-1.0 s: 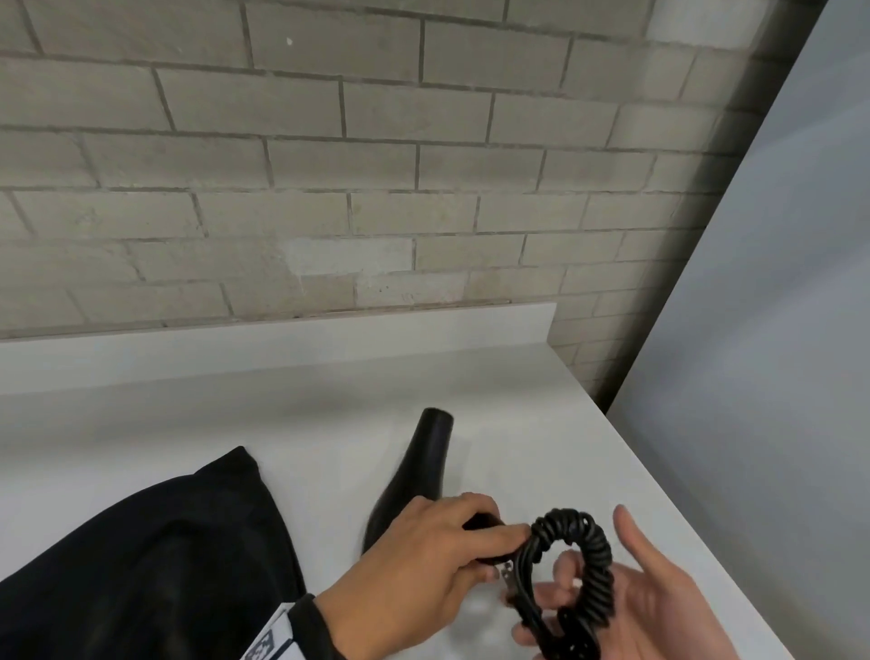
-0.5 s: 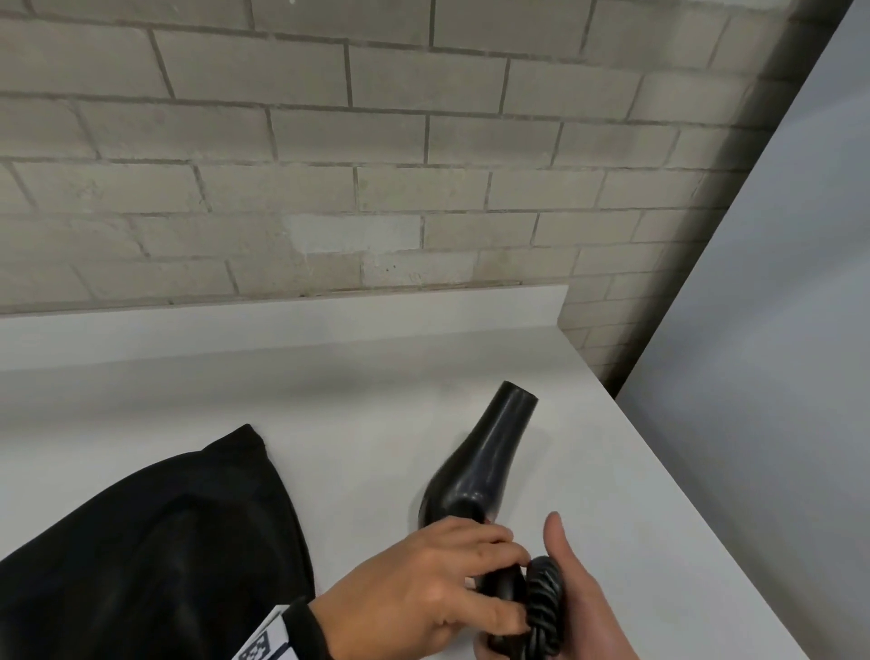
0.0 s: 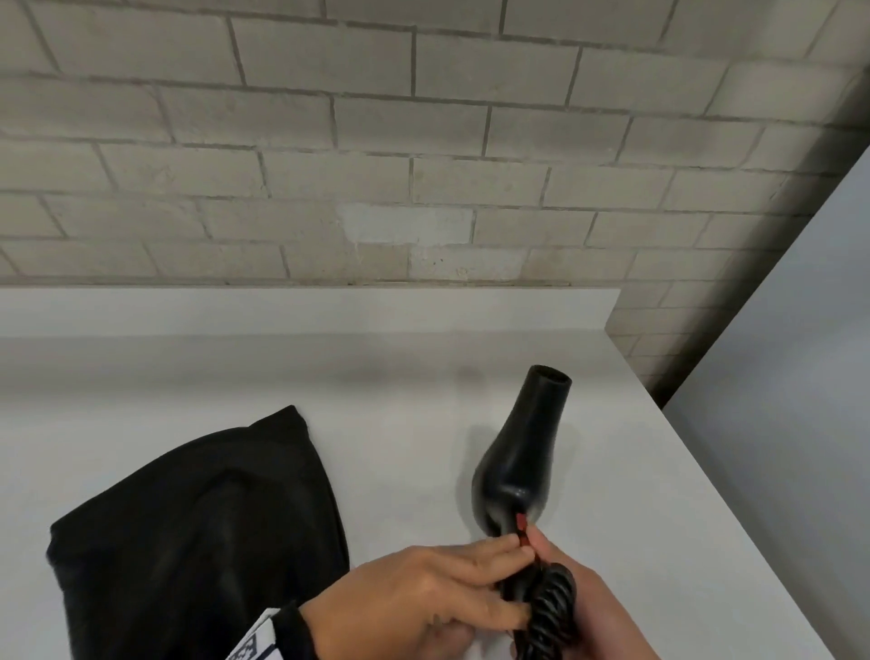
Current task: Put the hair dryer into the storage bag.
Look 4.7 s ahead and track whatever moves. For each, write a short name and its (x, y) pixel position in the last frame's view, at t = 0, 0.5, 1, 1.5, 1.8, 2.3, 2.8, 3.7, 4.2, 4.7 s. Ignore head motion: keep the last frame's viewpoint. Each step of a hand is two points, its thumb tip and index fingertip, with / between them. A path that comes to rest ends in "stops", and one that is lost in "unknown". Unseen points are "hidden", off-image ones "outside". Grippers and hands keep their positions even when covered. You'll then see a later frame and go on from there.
black hair dryer with coiled cord: (514, 479) (580, 466) (570, 488) (561, 492) (508, 488) (476, 496) (508, 629) (445, 602) (438, 623) (437, 623)
black drawstring storage bag: (201, 538) (201, 538) (239, 538) (305, 498) (331, 502) (331, 496) (384, 509) (402, 496) (404, 495) (392, 497)
left hand: (503, 615)/(542, 567) (339, 651)/(307, 608) (364, 580)/(379, 567) (427, 442)/(421, 450) (453, 446)/(446, 459) (478, 419)/(480, 418) (484, 529)/(517, 489) (394, 589)/(415, 543) (398, 580)/(414, 560) (414, 657)/(434, 605)
right hand: (523, 528)/(483, 558) (555, 545)/(573, 577) (550, 582)/(566, 606) (545, 570)/(574, 589) (504, 575)/(539, 575) outside/(527, 634) (472, 573)/(506, 580) (455, 542)/(443, 557) (426, 574)/(430, 562) (433, 531)/(431, 536)

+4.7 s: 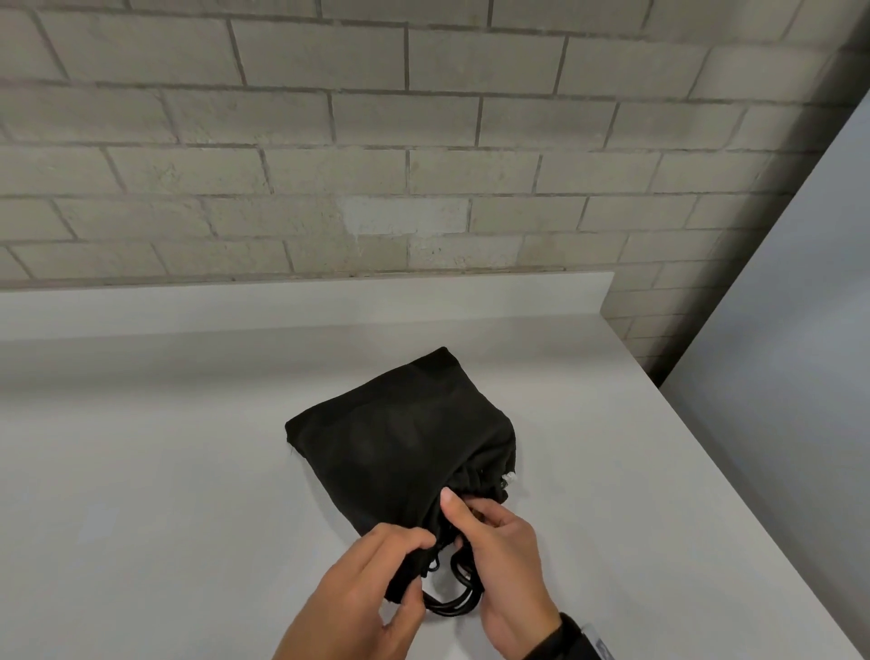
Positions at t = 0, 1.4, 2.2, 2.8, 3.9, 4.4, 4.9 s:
black drawstring storage bag: (405, 452) (399, 460) (402, 468) (395, 467) (398, 466) (406, 454) (346, 373)
left hand: (430, 608)/(446, 559) (404, 595)/(364, 584) (360, 630)/(343, 636) (215, 598)/(227, 623) (370, 465)/(319, 485) (394, 484)/(370, 459) (327, 394)/(309, 366)
right hand: (442, 496)/(440, 502) (414, 562)/(416, 518) (510, 538)/(508, 539) (595, 562)/(591, 567) (454, 447)/(495, 434) (433, 438)/(460, 423) (368, 362)/(394, 360)

